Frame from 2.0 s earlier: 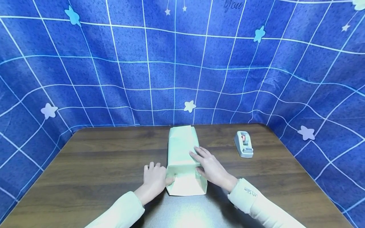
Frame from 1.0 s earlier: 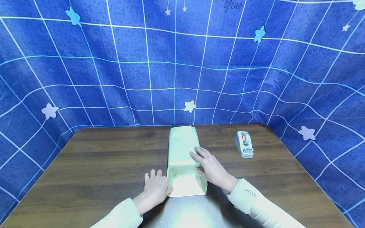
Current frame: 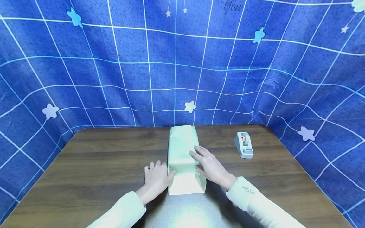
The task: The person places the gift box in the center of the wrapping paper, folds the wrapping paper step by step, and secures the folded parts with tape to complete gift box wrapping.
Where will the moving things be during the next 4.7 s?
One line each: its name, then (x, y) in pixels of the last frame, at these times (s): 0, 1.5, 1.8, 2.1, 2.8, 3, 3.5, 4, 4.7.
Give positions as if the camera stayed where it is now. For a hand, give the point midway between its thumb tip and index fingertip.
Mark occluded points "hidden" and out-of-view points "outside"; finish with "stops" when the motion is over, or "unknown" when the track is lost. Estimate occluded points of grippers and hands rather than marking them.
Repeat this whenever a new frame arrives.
left hand: (166, 173) (174, 158) stops

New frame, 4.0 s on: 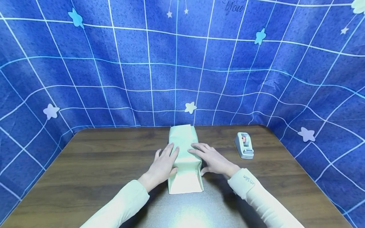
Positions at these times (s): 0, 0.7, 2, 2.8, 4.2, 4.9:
right hand: (190, 163) (186, 159) (183, 159) (185, 160) (189, 157) (188, 157)

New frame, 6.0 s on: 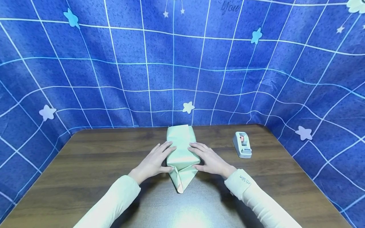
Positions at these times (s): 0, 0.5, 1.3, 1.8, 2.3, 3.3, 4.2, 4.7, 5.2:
left hand: (171, 158) (170, 163) (165, 174) (167, 174) (171, 160) (173, 159) (176, 161) stops

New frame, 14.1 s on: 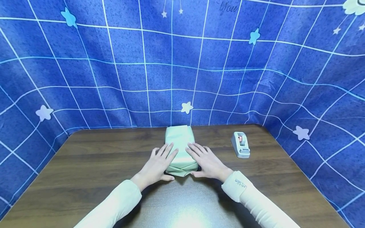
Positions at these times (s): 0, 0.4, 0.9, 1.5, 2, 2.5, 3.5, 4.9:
left hand: (173, 164) (173, 161) (173, 160) (174, 159) (174, 158) (170, 162) (174, 157) (172, 156)

